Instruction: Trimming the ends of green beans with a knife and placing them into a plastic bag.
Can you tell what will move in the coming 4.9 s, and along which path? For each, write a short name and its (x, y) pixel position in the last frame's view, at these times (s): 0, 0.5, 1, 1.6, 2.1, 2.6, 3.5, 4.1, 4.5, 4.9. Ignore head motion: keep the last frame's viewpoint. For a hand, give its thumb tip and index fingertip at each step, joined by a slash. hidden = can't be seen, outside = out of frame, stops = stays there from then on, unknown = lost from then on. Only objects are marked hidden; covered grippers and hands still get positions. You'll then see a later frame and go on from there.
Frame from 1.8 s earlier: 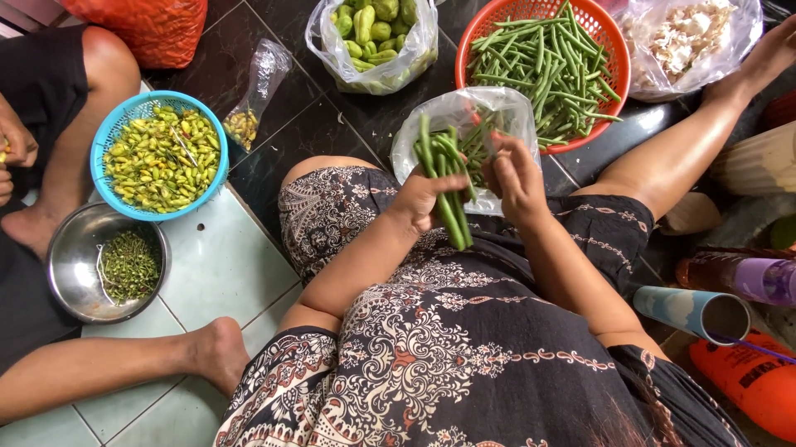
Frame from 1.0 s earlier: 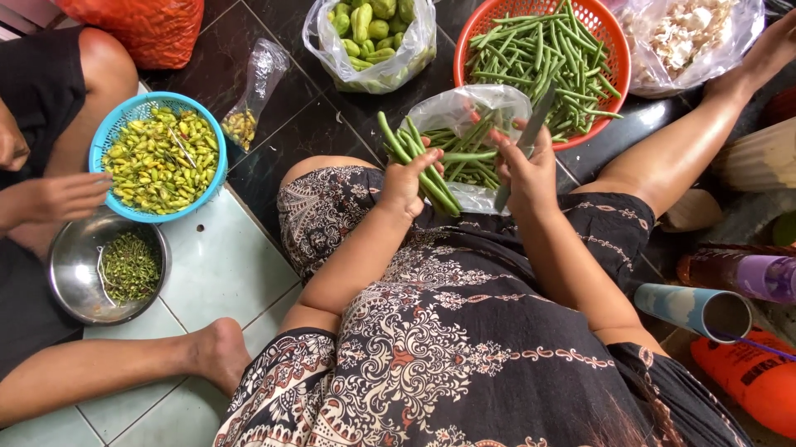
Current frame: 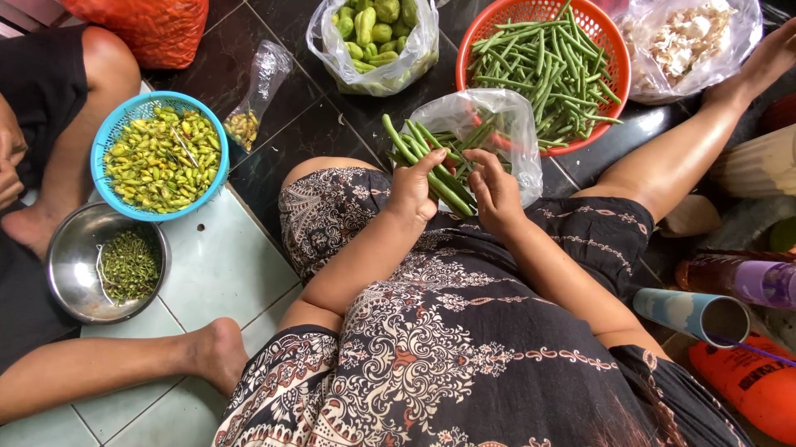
bunch of green beans: (429, 168) (426, 168) (427, 170) (428, 172) (427, 170) (431, 170) (426, 168) (430, 170) (431, 179) (469, 191)
knife with light blue handle: hidden hidden (461, 154) (468, 162) (466, 158) (463, 154) (461, 156) (460, 158) (498, 144) (539, 129)
left hand: (449, 154)/(437, 152) (453, 157)/(428, 148) (455, 158)/(431, 148) (449, 156)/(428, 150) (447, 163)/(424, 152) (456, 170)/(437, 161) (448, 162)/(434, 151) (451, 165)/(439, 157) (447, 170)/(443, 161) (481, 196)/(491, 176)
right hand: (474, 175)/(466, 154) (475, 174)/(466, 156) (477, 173)/(466, 160) (477, 168)/(462, 163) (474, 166)/(458, 163) (472, 165)/(460, 162) (470, 147)/(488, 121) (459, 174)/(466, 153) (535, 96)/(619, 44) (520, 139)/(562, 116)

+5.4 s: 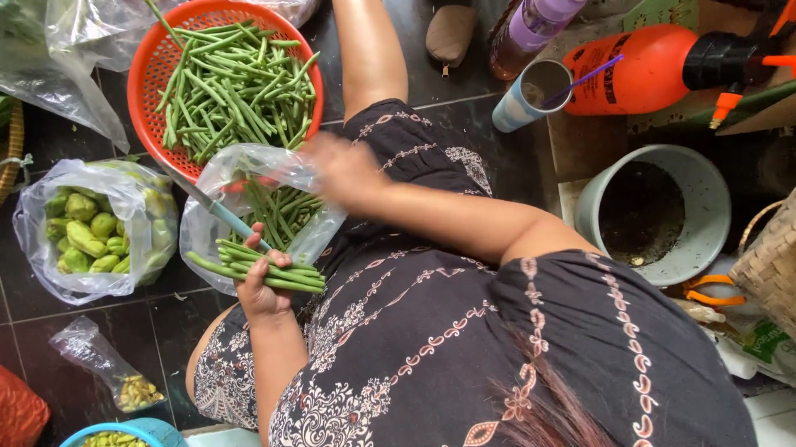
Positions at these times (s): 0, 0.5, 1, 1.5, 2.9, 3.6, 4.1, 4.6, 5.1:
bunch of green beans: (261, 268) (249, 273) (162, 407) outside outside outside (169, 423) (193, 408) (193, 396)
knife with light blue handle: (205, 201) (190, 210) (49, 404) outside outside outside (51, 438) (89, 415) (98, 398)
clear plastic bag of green beans: (264, 214) (259, 210) (243, 215) (244, 206) (214, 181) (269, 202) (269, 210) (266, 211) (264, 234)
left hand: (266, 260)/(255, 236) (250, 265)/(240, 239) (159, 399)/(129, 384) outside outside outside/(71, 446) (153, 415)/(131, 405) (179, 398)/(161, 386) (180, 390)/(163, 376)
right hand: (308, 182)/(296, 152) (338, 181)/(325, 164) (270, 169)/(262, 157) (252, 126)/(239, 121) (221, 76)/(216, 87) (291, 131)/(290, 129) (290, 139)/(294, 125) (289, 125)/(283, 106) (268, 110)/(258, 100)

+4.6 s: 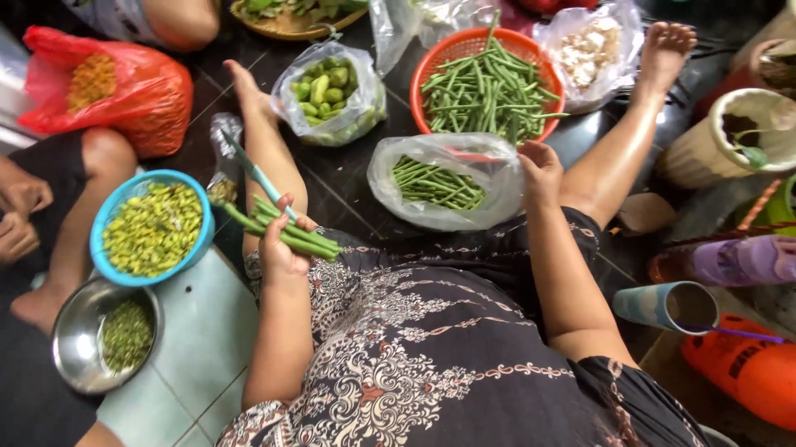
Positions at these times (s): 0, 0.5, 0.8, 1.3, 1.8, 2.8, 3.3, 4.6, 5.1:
bunch of green beans: (284, 230) (294, 223) (294, 222) (293, 223) (300, 222) (335, 230) (394, 223) (396, 212) (390, 191)
knife with light blue handle: (251, 168) (265, 165) (266, 161) (264, 162) (274, 165) (323, 163) (480, 151) (424, 177) (441, 176)
clear plastic bag of green beans: (448, 180) (447, 187) (447, 187) (447, 187) (453, 188) (428, 192) stops
single green bean: hidden (539, 117) (555, 130) (550, 122) hidden hidden hidden hidden hidden
left hand: (288, 216)/(286, 199) (295, 212)/(295, 195) (296, 211)/(294, 193) (294, 213)/(293, 193) (301, 214)/(302, 195) (348, 223)/(347, 202) (405, 215)/(414, 202) (407, 203)/(404, 203) (401, 173)/(403, 174)
right hand: (516, 153)/(526, 140) (530, 132)/(532, 122) (608, 91)/(599, 83) (596, 67)/(596, 50) (415, 223)/(425, 191) (414, 186)/(410, 168) (448, 172)/(442, 164) (425, 196)/(426, 202) (442, 194)/(452, 150)

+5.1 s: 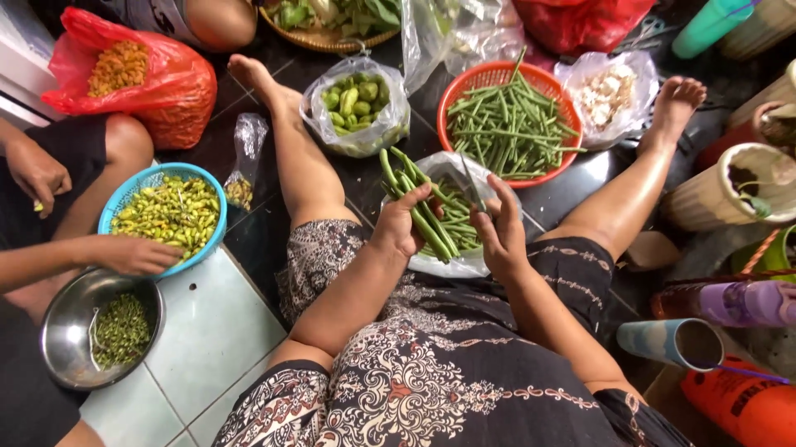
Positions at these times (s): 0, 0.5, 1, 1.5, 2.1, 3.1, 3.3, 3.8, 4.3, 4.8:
bunch of green beans: (418, 205) (378, 193) (417, 208) (419, 212) (417, 213) (417, 220) (418, 219) (421, 233) (414, 240) (417, 222)
knife with light blue handle: (476, 195) (470, 198) (457, 216) (457, 213) (453, 203) hidden hidden hidden (479, 184) (487, 193)
left hand: (431, 188)/(431, 190) (387, 172)/(385, 176) (425, 190)/(426, 194) (429, 192)/(428, 198) (427, 196)/(423, 196) (425, 205)/(416, 206) (427, 205)/(419, 206) (435, 229)/(430, 223) (434, 243)/(432, 232) (439, 215)/(432, 203)
right hand: (475, 212)/(491, 171) (474, 218)/(479, 188) (458, 227)/(459, 191) (459, 223)/(456, 198) (463, 218)/(460, 193) (464, 221)/(457, 198) (467, 220)/(458, 202) (472, 209)/(463, 198) (471, 202)/(474, 185) (471, 203)/(471, 198)

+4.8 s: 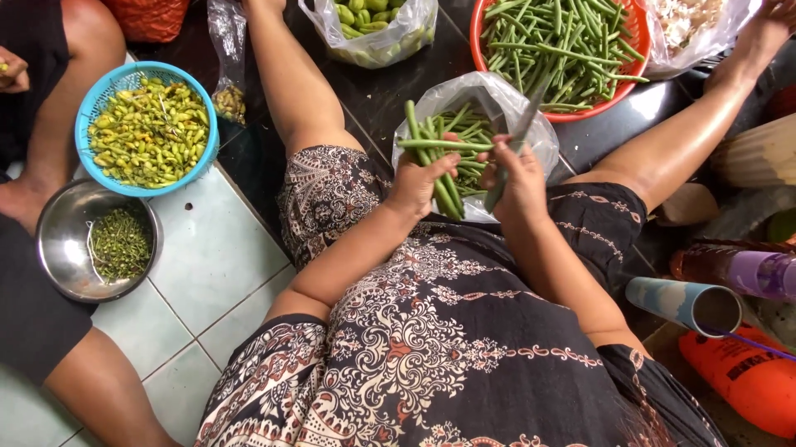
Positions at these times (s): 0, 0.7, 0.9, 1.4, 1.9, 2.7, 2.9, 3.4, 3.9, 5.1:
bunch of green beans: (433, 164) (429, 164) (428, 164) (428, 166) (436, 180) (427, 170) (433, 171) (422, 169) (419, 160) (427, 157)
knife with light blue handle: (520, 134) (464, 162) (463, 163) (461, 161) (464, 162) (467, 164) (468, 165) (464, 168) (459, 172) (467, 167)
left hand: (460, 157)/(453, 142) (442, 146)/(438, 146) (441, 148)/(440, 147) (442, 149)/(439, 150) (460, 172)/(453, 167) (448, 165)/(441, 163) (456, 166)/(449, 162) (440, 153)/(437, 157) (432, 141)/(431, 147) (447, 141)/(445, 140)
right hand: (498, 145)/(499, 138) (475, 176)/(472, 145) (473, 177)/(468, 148) (472, 171)/(466, 143) (484, 163)/(473, 156) (484, 155)/(492, 127) (456, 187)/(463, 133) (529, 108)/(572, 78) (445, 194)/(453, 149) (488, 178)/(483, 146)

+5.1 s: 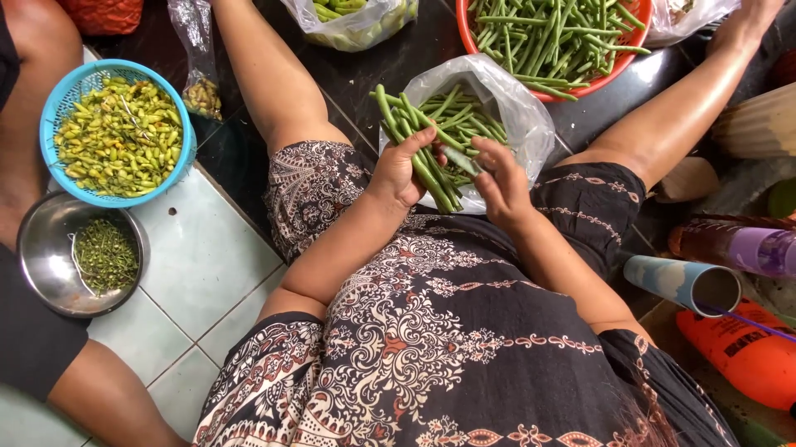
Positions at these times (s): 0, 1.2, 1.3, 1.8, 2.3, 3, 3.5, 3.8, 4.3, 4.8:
knife with light blue handle: (460, 160) (457, 150) (459, 150) (450, 167) (509, 110) (446, 159) (449, 155) (447, 153) stops
left hand: (437, 132)/(434, 129) (431, 134)/(425, 133) (431, 135)/(425, 134) (440, 139)/(438, 130) (442, 144)/(442, 135) (431, 129)/(428, 124) (429, 136)/(419, 128) (425, 134)/(412, 127) stops
right hand: (483, 172)/(476, 137) (475, 165)/(466, 140) (475, 163)/(466, 138) (469, 165)/(452, 159) (520, 120)/(509, 110) (461, 173)/(453, 143) (464, 165)/(452, 139) (462, 165)/(449, 142) (468, 160)/(452, 139) (469, 159)/(454, 139)

